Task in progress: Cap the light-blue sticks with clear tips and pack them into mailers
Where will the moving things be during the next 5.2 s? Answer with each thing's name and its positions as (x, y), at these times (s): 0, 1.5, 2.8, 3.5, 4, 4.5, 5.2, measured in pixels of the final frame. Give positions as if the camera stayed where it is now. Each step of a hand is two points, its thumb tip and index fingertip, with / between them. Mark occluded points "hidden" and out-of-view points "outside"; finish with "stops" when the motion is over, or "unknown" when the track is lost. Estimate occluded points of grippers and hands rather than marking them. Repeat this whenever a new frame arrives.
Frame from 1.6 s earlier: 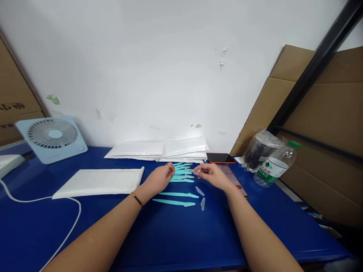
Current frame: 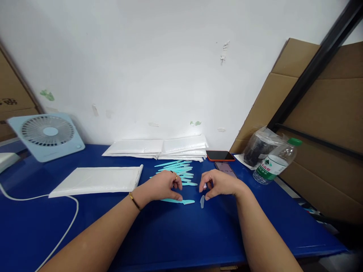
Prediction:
white padded mailer: (98, 181) (98, 181) (98, 181) (98, 181) (103, 182) (142, 188) (177, 177)
bunch of light-blue sticks: (179, 172) (184, 177) (182, 199) outside (202, 219) (177, 189) (213, 162)
left hand: (181, 198)/(181, 191) (182, 182)/(182, 177) (190, 195)/(190, 186) (197, 214)/(192, 215) (103, 211)/(121, 166) (132, 202)/(141, 184) (171, 194)/(174, 164)
right hand: (204, 198)/(199, 191) (185, 184)/(184, 174) (199, 225)/(202, 207) outside/(198, 261) (192, 228)/(203, 223) (192, 189)/(190, 184) (219, 155)/(222, 162)

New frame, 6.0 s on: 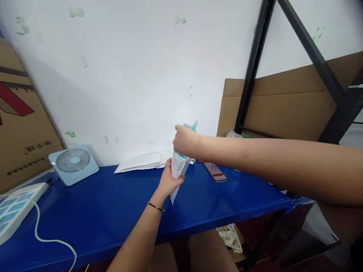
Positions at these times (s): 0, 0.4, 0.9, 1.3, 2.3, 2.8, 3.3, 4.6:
white padded mailer: (178, 172) (176, 171) (179, 183) (179, 204) (169, 145) (174, 150) (177, 148) (177, 148)
white padded mailer: (139, 161) (139, 161) (139, 161) (139, 161) (139, 161) (139, 161) (136, 158) (147, 165)
left hand: (183, 176)/(176, 160) (182, 178)/(175, 162) (179, 184)/(186, 173) (183, 245)/(192, 228) (164, 209)/(163, 198) (164, 210)/(163, 198) (156, 203)/(152, 193) (151, 160)/(143, 155)
right hand: (179, 152)/(185, 151) (187, 145)/(174, 146) (193, 187)/(190, 186) (197, 224)/(197, 225) (184, 130)/(185, 133) (180, 144)/(183, 139) (150, 158)/(150, 158) (186, 168)/(186, 175)

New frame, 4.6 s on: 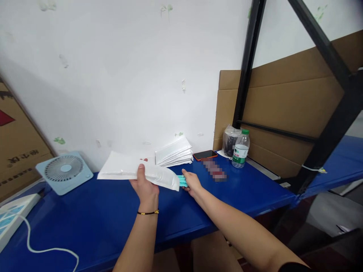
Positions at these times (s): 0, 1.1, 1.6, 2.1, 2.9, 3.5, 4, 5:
white padded mailer: (138, 171) (123, 206) stops
left hand: (142, 166)/(133, 160) (159, 180)/(158, 180) (168, 177)/(167, 179) (167, 175)/(165, 176) (167, 174)/(167, 178) (171, 178)/(169, 181) (168, 182)/(167, 182) (166, 178)/(164, 179)
right hand: (182, 169)/(183, 177) (187, 170)/(186, 172) (185, 173)/(185, 173) (185, 172)/(184, 171) (181, 173)/(182, 174) (188, 177)/(189, 177) (184, 175)/(184, 175) (187, 172)/(189, 172)

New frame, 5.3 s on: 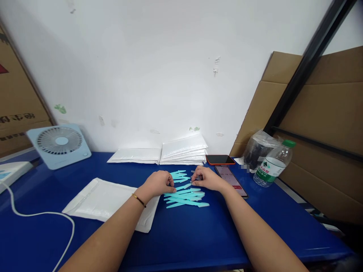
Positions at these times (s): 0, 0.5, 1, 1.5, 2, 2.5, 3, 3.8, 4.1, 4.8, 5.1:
left hand: (176, 190)/(171, 187) (173, 180)/(170, 180) (171, 181)/(169, 182) (182, 198)/(178, 199) (173, 181)/(170, 184) (178, 196)/(176, 196) (178, 188)/(174, 183) (178, 190)/(175, 186) (182, 201)/(178, 199) (181, 202)/(178, 201) (181, 195)/(177, 184)
right hand: (193, 184)/(193, 182) (197, 179)/(198, 178) (197, 179)/(199, 179) (198, 199)/(198, 196) (196, 182)/(198, 183) (196, 195)/(198, 193) (198, 179)/(200, 179) (201, 182)/(202, 180) (202, 203)/(201, 198) (205, 203)/(204, 200) (207, 189)/(207, 188)

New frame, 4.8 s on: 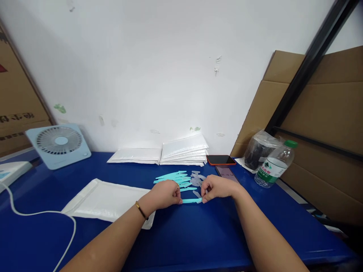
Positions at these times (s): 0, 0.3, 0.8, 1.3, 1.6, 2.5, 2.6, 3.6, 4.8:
bunch of light-blue sticks: (175, 180) (175, 180) (182, 185) (180, 186) (178, 189) stops
left hand: (181, 202)/(178, 201) (182, 196)/(178, 184) (189, 194)/(183, 175) (183, 183)/(179, 169) (170, 173)/(171, 173) (176, 166)/(176, 168) (177, 166)/(176, 168) (179, 168)/(178, 170) (173, 170)/(170, 172)
right hand: (206, 204)/(205, 201) (208, 189)/(207, 189) (198, 172)/(196, 173) (197, 172)/(195, 173) (197, 173)/(197, 175) (201, 164)/(198, 162) (200, 165)/(197, 163) (193, 169)/(191, 168) (198, 166)/(196, 167)

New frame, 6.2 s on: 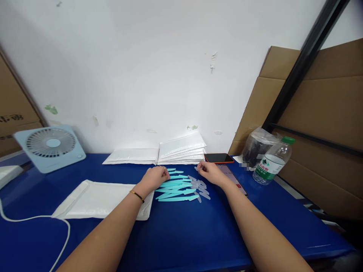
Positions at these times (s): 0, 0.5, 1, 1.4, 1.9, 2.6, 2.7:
right hand: (199, 171)/(198, 171) (193, 170)/(193, 172) (192, 172)/(192, 173) (193, 178)/(193, 178) (194, 171)/(194, 171) (199, 175)/(199, 175) (203, 182)/(202, 180)

